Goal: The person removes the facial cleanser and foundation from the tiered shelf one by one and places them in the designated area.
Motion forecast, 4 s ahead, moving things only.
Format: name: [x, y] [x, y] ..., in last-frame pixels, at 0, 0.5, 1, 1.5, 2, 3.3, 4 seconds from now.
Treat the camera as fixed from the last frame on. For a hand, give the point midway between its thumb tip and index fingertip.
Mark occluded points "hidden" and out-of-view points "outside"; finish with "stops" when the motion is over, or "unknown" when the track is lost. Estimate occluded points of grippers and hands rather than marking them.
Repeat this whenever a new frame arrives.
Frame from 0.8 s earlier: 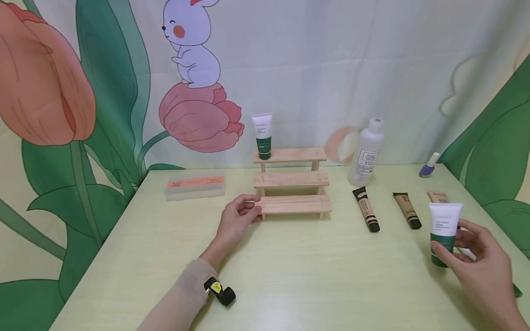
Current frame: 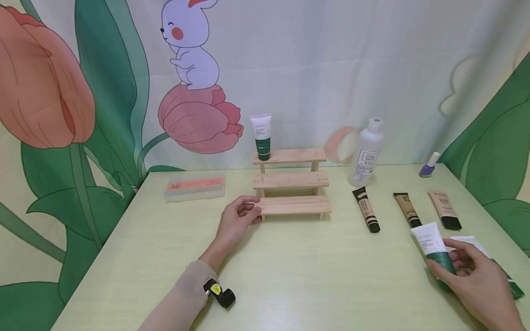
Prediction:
white and green facial cleanser tube: [436, 254] [434, 256] [426, 260] stops
right hand: [422, 242] [423, 244] [436, 231] [419, 203] [373, 171] [284, 135] [270, 138]

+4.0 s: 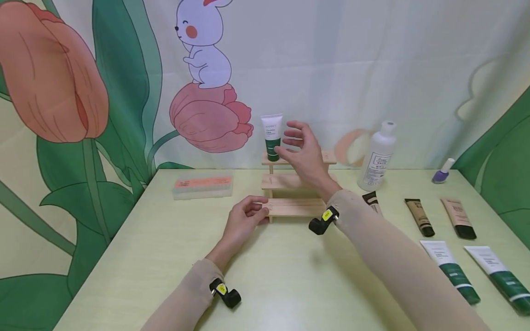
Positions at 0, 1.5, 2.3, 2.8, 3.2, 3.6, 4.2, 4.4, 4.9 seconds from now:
white and green facial cleanser tube: [272, 138] [300, 131] [378, 137] [403, 167] [410, 197] [411, 231] [405, 263] [401, 265] [398, 269]
right hand: [280, 138] [298, 133] [368, 138] [393, 165] [399, 194] [398, 224] [393, 248] [391, 252] [387, 254]

